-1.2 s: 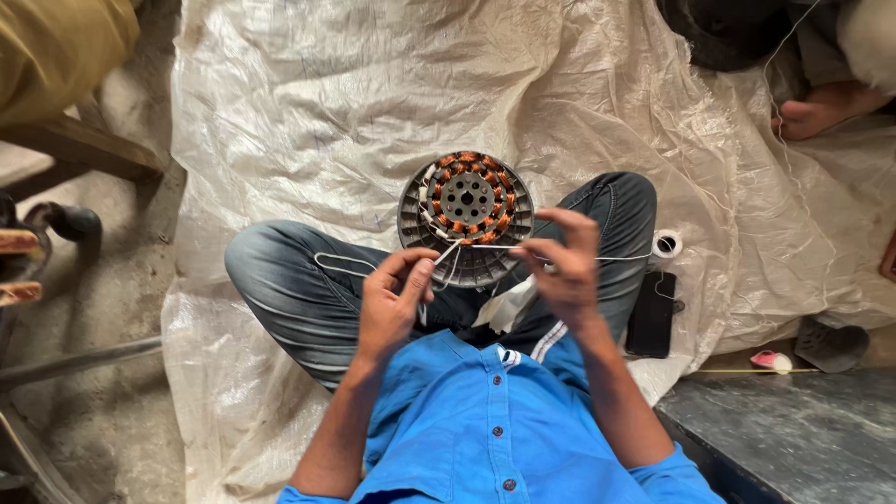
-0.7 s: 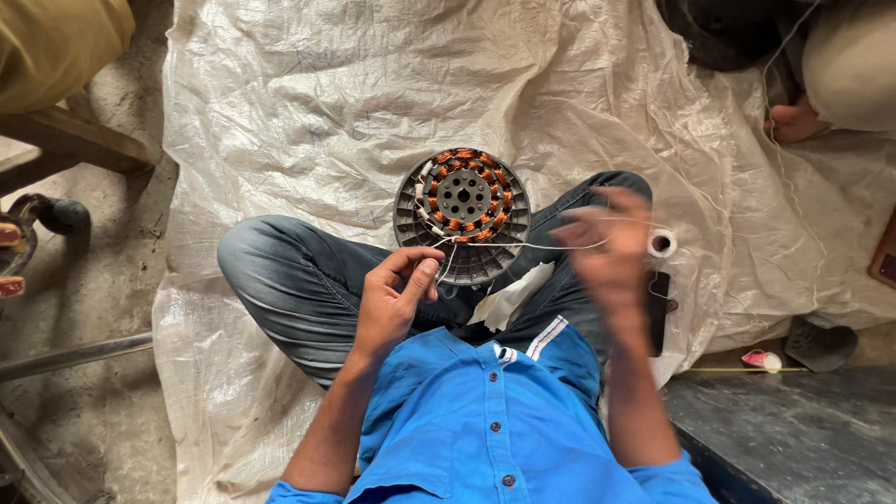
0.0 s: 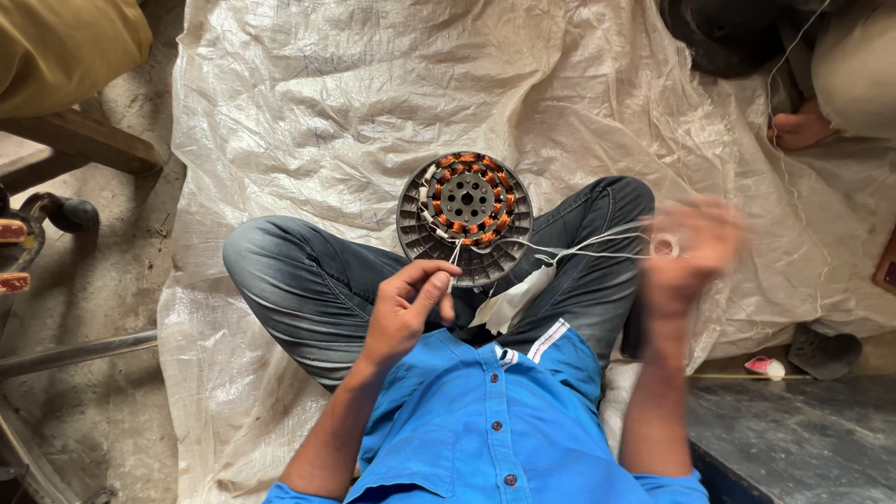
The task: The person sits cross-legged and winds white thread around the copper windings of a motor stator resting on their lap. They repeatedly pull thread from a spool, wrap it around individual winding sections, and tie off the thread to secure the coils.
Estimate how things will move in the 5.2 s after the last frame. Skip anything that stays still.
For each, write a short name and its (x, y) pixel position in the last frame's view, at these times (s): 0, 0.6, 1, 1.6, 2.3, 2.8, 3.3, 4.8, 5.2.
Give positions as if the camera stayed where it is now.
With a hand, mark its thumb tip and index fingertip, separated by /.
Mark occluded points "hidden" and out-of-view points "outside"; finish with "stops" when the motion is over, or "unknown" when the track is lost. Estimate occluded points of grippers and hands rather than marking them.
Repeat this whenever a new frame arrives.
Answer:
white thread: (515, 242) (459, 258) (454, 242) (447, 226) (472, 234) (525, 283) (475, 295) (484, 301) (458, 321)
left hand: (444, 281)/(457, 274) (416, 193)/(424, 185) (444, 246)/(438, 233) (457, 268)/(451, 256) (464, 264)/(464, 246) (466, 261)/(464, 244) (462, 264)/(462, 245) (477, 305)/(481, 291) outside
right hand: (647, 228)/(654, 221) (479, 282)/(480, 274) (476, 287)/(474, 276) (464, 234)/(462, 226) (497, 256)/(509, 245) (606, 246)/(632, 238) (479, 320)/(487, 314) (504, 364)/(500, 358) (466, 390)/(463, 384)

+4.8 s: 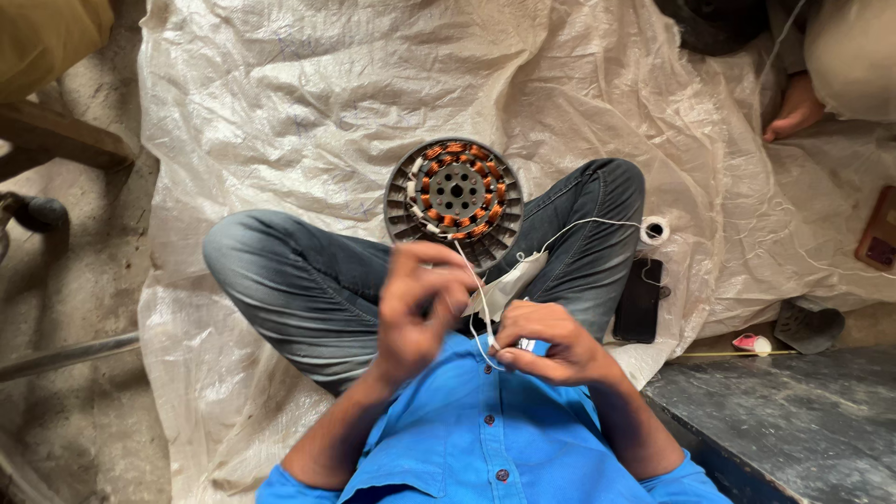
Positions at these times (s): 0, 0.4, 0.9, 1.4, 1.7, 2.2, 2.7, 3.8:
white thread: (480, 294) (454, 316) (447, 288) (449, 258) (447, 316) (457, 294) (391, 243) (450, 286)
left hand: (474, 300)/(478, 286) outside (489, 358)/(493, 337) (456, 352)/(449, 299) (382, 320)/(392, 320) (438, 327)/(434, 290) (288, 238)/(252, 221) (402, 295)/(414, 295)
right hand: (503, 358)/(499, 352) (465, 386)/(462, 379) (541, 370)/(539, 368) (529, 345)/(525, 333) (521, 312)/(519, 301) (476, 313)/(476, 299) (532, 263)/(534, 253) (516, 291)/(512, 281)

